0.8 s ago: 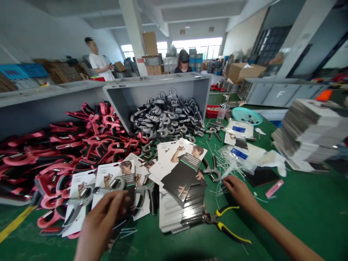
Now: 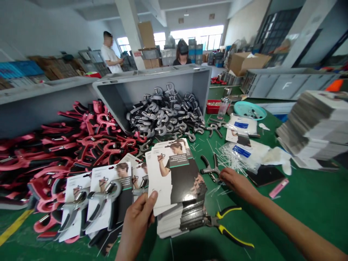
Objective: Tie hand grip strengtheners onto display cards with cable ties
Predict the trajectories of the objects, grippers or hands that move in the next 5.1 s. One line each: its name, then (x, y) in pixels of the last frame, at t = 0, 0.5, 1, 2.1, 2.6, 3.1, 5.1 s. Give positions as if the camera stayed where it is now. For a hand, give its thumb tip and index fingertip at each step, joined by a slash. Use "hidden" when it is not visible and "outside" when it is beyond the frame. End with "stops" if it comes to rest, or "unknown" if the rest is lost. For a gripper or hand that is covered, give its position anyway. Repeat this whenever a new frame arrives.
printed display card: (175, 174) (174, 179) (172, 181) hidden hidden hidden (160, 186)
white cable tie: (222, 178) (228, 153) (159, 141) (148, 163) (158, 173) (151, 169) (141, 178)
left hand: (157, 195)/(153, 212) (149, 200)/(146, 215) (128, 209)/(137, 212) unknown
right hand: (221, 178)/(220, 181) (222, 153)/(217, 149) (149, 155)/(153, 156) (144, 167)/(146, 169) (147, 176)/(143, 176) (142, 175)/(141, 179) (149, 178)/(141, 185)

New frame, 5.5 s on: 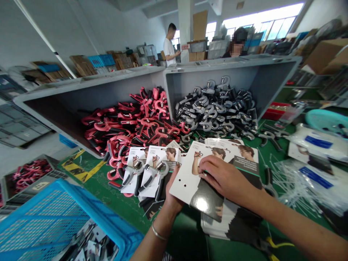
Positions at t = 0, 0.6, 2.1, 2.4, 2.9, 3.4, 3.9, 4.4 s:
printed display card: (200, 181) (202, 178) (214, 172) (226, 195) (223, 194) (223, 193) (220, 194) (221, 195)
white cable tie: hidden hidden (290, 173) (281, 151) (228, 149) (227, 155) (215, 162) (209, 167)
left hand: (176, 166)/(191, 168) (193, 181)/(189, 171) (197, 178)/(189, 169) (191, 166)/(191, 168) (188, 160)/(194, 168) (192, 167)/(195, 169) (186, 166)/(194, 165) (194, 187)/(196, 187)
right hand: (201, 174)/(198, 173) (271, 164)/(264, 156) (299, 165)/(289, 173) (302, 140)/(301, 142) (221, 153)/(220, 151) (222, 156)/(220, 154) (212, 164)/(208, 163) (208, 164)/(209, 167)

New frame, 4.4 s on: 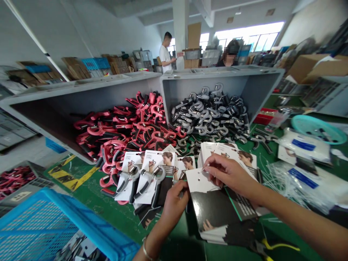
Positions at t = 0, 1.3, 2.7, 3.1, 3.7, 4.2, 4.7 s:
printed display card: (219, 199) (222, 202) (244, 194) stops
grey and black hand grip strengthener: (272, 190) (272, 190) hidden (276, 144) (225, 160) (244, 171) (238, 185)
white cable tie: (207, 171) (200, 177) (260, 211) stops
left hand: (192, 191)/(194, 191) (187, 171)/(189, 166) (198, 188)/(191, 177) (221, 158)/(225, 138) (211, 161)/(212, 153) (222, 167)/(221, 164) (226, 161)/(230, 159)
right hand: (205, 168)/(207, 170) (198, 179)/(197, 180) unknown

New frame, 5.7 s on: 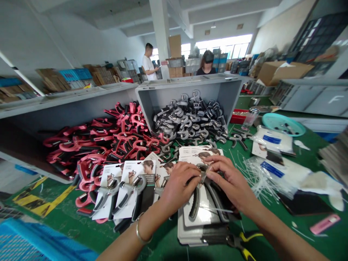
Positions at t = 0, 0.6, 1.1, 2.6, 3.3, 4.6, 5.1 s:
printed display card: (207, 196) (207, 196) (207, 196) (207, 196) (207, 196) (207, 196) (202, 188)
grey and black hand grip strengthener: (204, 186) (204, 189) (203, 188) (201, 189) (204, 187) (198, 183) (194, 187)
white cable tie: (203, 174) (203, 182) (203, 178) hidden hidden hidden hidden
white cable tie: (213, 209) (213, 209) (213, 209) (211, 228) (200, 200) (193, 201) (189, 201)
left hand: (201, 178)/(203, 179) (202, 177)/(205, 177) (201, 176)/(204, 178) (185, 211)/(189, 210) (193, 199)/(195, 195) (191, 204)/(192, 195) (184, 194)/(177, 181)
right hand: (207, 173)/(207, 177) (204, 183)/(206, 188) (205, 178)/(206, 183) (213, 238)/(205, 228) (208, 200)/(209, 205) (202, 199)/(203, 204) outside/(249, 225)

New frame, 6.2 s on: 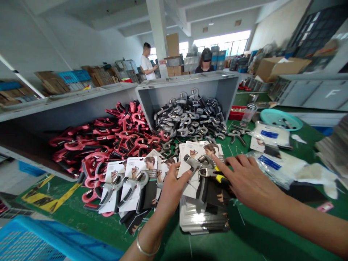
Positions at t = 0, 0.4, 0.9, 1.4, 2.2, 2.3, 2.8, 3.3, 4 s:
yellow-handled cutting pliers: (217, 175) (216, 174) (211, 177) (207, 182) (241, 236) (240, 234) stops
printed display card: (200, 174) (199, 175) (198, 176) (200, 176) (144, 181) (147, 183) (152, 183) stops
grey and black hand grip strengthener: (199, 170) (199, 171) (199, 172) (198, 170) (141, 182) (143, 186) (145, 188) stops
printed display card: (222, 180) (222, 180) (222, 180) (222, 180) (222, 180) (222, 180) (216, 179) (202, 171) (167, 186)
white cable tie: hidden hidden hidden hidden hidden hidden (243, 169) (245, 154) (212, 181)
left hand: (190, 169)/(185, 163) (189, 171)/(185, 164) (188, 170)/(186, 164) (186, 169)/(185, 165) (135, 190)/(126, 181) (139, 191)/(129, 182) (182, 169)/(179, 175) (181, 181)/(178, 178) (157, 190)/(156, 180)
right hand: (232, 176)/(213, 155) (230, 178)/(214, 159) (226, 178)/(205, 159) (220, 183)/(200, 168) (241, 253)/(240, 223) (245, 238)/(241, 217) (246, 176)/(245, 179) (246, 151)/(243, 155) (209, 164)/(212, 167)

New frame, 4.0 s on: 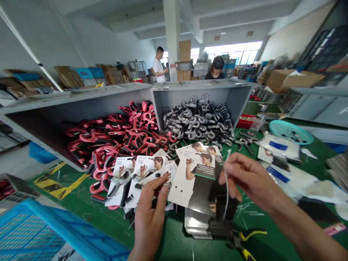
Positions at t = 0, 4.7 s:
printed display card: (194, 183) (181, 184)
white cable tie: (227, 185) (189, 172)
left hand: (171, 187)/(169, 178) (181, 179)/(175, 168)
right hand: (225, 168)/(227, 171) (191, 172)/(189, 172)

